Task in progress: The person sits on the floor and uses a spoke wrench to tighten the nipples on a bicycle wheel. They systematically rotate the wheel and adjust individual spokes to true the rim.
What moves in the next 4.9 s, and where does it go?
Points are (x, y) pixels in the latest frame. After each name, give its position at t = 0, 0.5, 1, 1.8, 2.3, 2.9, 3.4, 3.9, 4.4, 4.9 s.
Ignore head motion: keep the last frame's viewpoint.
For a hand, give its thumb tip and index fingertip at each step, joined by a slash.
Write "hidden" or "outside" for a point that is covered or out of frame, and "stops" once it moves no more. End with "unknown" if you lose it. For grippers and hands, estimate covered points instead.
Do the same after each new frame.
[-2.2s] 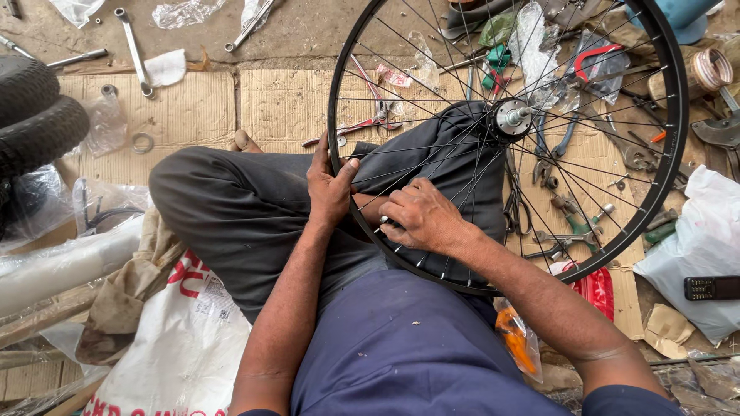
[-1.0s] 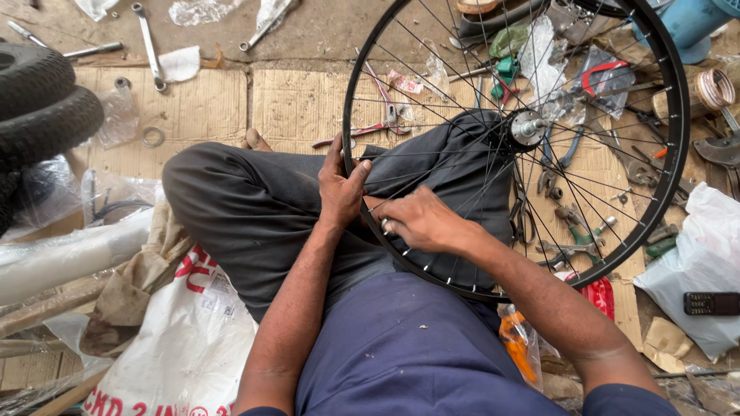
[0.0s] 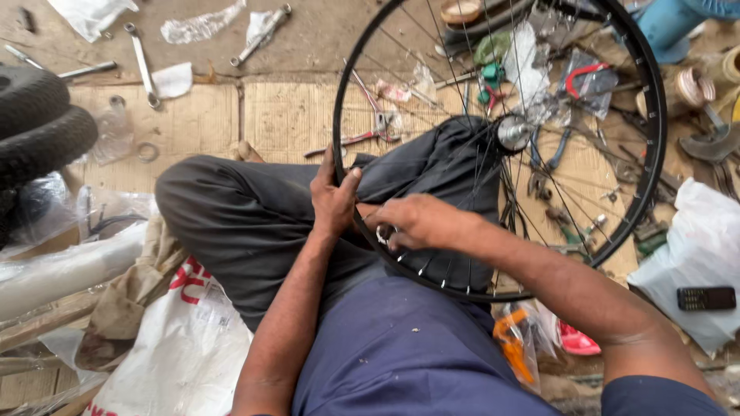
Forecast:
right hand: (391, 245)/(378, 226) (398, 243)/(391, 230) (383, 230)/(371, 220) (379, 228)/(365, 215) (397, 247)/(376, 229) (396, 243)/(391, 236) (404, 245)/(396, 238) (396, 244)/(378, 226) (384, 217)/(370, 206) (385, 230)/(384, 227)

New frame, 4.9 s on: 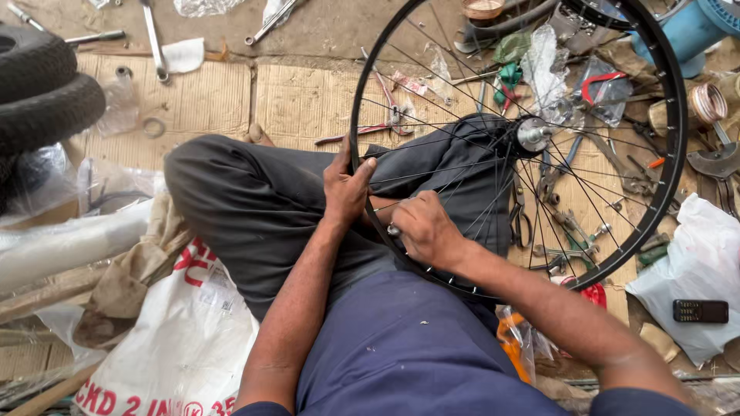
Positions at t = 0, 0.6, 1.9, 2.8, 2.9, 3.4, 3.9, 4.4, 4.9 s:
right hand: (397, 226)/(396, 223) (407, 237)/(389, 223) (399, 240)/(395, 229) (397, 246)/(393, 223) (399, 248)/(402, 240) (403, 239)/(397, 227) (400, 232)/(402, 226) (407, 233)/(396, 222) (402, 246)/(392, 223)

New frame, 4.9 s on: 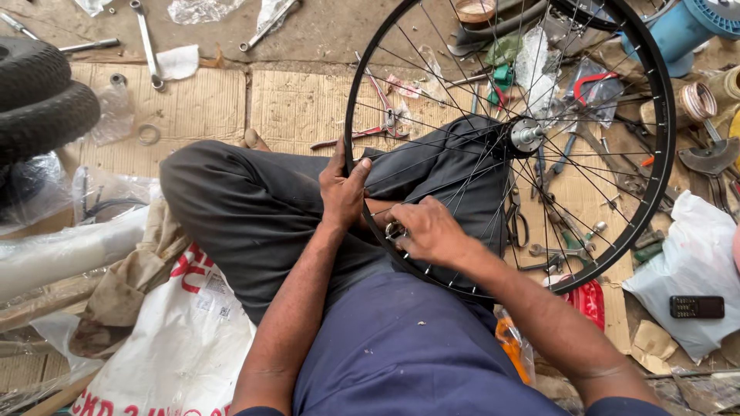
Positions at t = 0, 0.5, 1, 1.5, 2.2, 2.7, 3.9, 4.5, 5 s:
small round silver spoke wrench: (394, 230) (394, 236) (395, 232) (402, 212) (391, 227) stops
right hand: (400, 245)/(389, 223) (402, 227)/(390, 221) (401, 230)/(384, 221) (420, 221)/(406, 210) (401, 230)/(396, 220) (401, 241)/(401, 231) (404, 247)/(401, 236) (404, 230)/(398, 218) (402, 223)/(398, 216)

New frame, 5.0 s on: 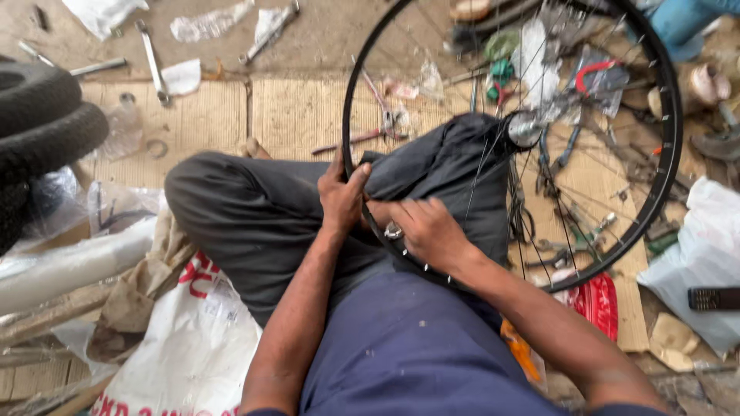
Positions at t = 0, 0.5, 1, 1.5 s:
left hand: (366, 167)/(350, 141) (367, 169)/(350, 141) (366, 168)/(348, 139) (356, 156)/(340, 129)
right hand: (401, 224)/(396, 217) (400, 226)/(396, 218) (399, 233)/(387, 219) (395, 255)/(384, 232)

